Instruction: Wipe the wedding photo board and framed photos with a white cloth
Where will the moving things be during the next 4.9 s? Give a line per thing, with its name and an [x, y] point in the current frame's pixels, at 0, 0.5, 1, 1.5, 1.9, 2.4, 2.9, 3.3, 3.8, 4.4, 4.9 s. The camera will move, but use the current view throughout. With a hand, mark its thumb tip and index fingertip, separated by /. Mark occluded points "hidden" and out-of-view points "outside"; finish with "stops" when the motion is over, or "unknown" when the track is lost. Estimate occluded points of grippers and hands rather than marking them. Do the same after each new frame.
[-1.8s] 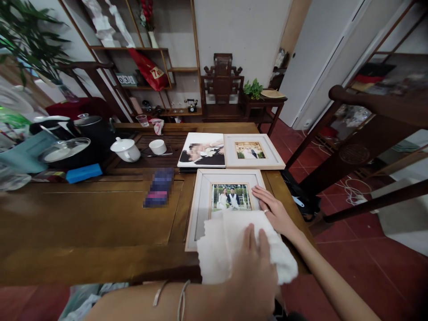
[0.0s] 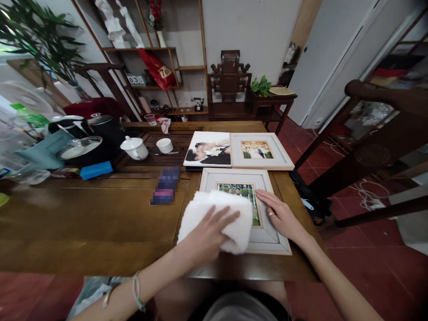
white cloth: [215, 223] [210, 199] [211, 199] [211, 227] [213, 198] [209, 234] [212, 177] [210, 239] [213, 185] [227, 246] [212, 193]
left hand: [217, 243]/[231, 242] [213, 219]/[222, 213] [217, 213]/[224, 206] [224, 252]/[234, 239] [219, 211]/[225, 206] [221, 257]/[231, 243] [219, 190]/[225, 183] [225, 267]/[232, 253] [228, 199]/[229, 188] [250, 279]/[250, 260] [231, 205]/[232, 193]

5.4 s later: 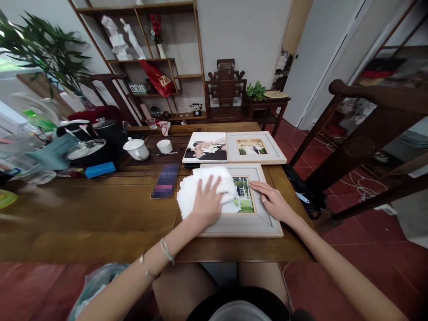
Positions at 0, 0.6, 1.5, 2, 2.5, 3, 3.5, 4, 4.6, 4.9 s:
white cloth: [207, 193] [229, 221] [218, 227] [210, 191] [215, 186] [234, 219] [219, 195] [233, 170] [196, 203] [203, 196]
left hand: [221, 203]/[224, 195] [245, 243]/[249, 236] [232, 243]/[237, 237] [219, 202]/[225, 196] [231, 194]/[233, 192] [254, 234]/[253, 223] [236, 201]/[236, 198] [238, 182]/[246, 182] [205, 221]/[215, 214] [214, 213]/[218, 205]

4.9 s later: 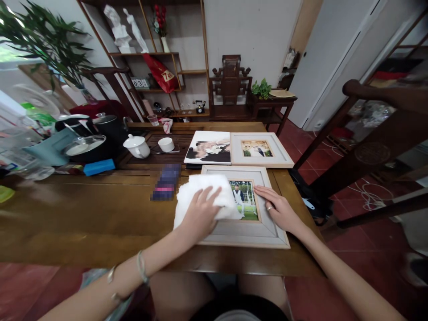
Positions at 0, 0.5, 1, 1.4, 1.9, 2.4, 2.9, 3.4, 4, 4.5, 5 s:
white cloth: [205, 200] [208, 207] [207, 188] [212, 209] [211, 180] [229, 228] [218, 188] [228, 193] [242, 175] [242, 231] [224, 194]
left hand: [215, 219]/[220, 210] [222, 220]/[225, 209] [219, 201]/[222, 194] [230, 232]/[235, 222] [223, 194]/[227, 189] [245, 249]/[249, 244] [229, 201]/[235, 196] [236, 208]/[245, 201] [246, 188]/[254, 186] [259, 254]/[260, 240] [239, 209]/[238, 204]

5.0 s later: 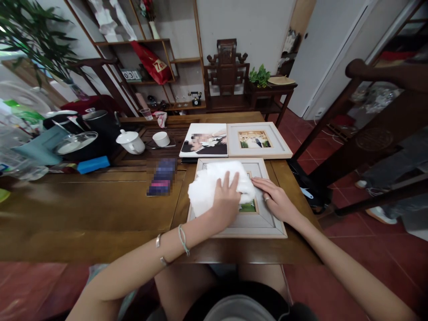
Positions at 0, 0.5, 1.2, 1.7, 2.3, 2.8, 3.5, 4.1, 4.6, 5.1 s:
white cloth: [221, 187] [218, 226] [207, 209] [210, 184] [202, 222] [205, 173] [206, 202] [226, 203] [218, 181] [235, 175]
left hand: [236, 201]/[236, 197] [233, 246]/[237, 237] [217, 232]/[230, 225] [219, 200]/[227, 195] [210, 247]/[225, 241] [214, 188]/[219, 184] [217, 227]/[221, 215] [251, 226]/[246, 215] [241, 195]/[238, 187] [252, 182]/[248, 179]

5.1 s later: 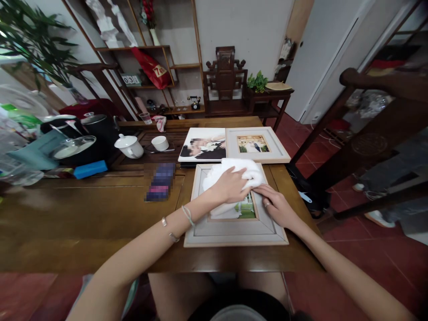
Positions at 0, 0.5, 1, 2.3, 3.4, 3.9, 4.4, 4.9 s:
white cloth: [234, 179] [243, 240] [205, 202] [204, 185] [203, 192] [205, 186] [224, 222] [222, 182]
left hand: [251, 186]/[247, 183] [272, 269]/[262, 249] [225, 213]/[223, 204] [213, 206]/[218, 199] [218, 212]/[219, 206] [221, 201]/[220, 195] [241, 250]/[244, 240] [240, 196]/[241, 190]

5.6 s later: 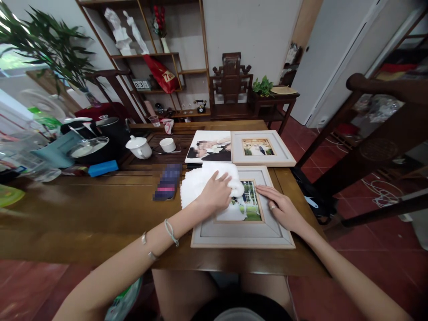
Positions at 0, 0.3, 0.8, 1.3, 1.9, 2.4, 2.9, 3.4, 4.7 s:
white cloth: [211, 185] [225, 223] [208, 178] [219, 222] [212, 209] [225, 196] [239, 232] [209, 188] [215, 223]
left hand: [231, 196]/[228, 193] [247, 243]/[246, 237] [222, 191]/[223, 188] [236, 250]/[240, 240] [239, 224]/[239, 217] [251, 208]/[247, 202] [258, 262]/[260, 248] [217, 208]/[225, 205] [232, 251]/[233, 239]

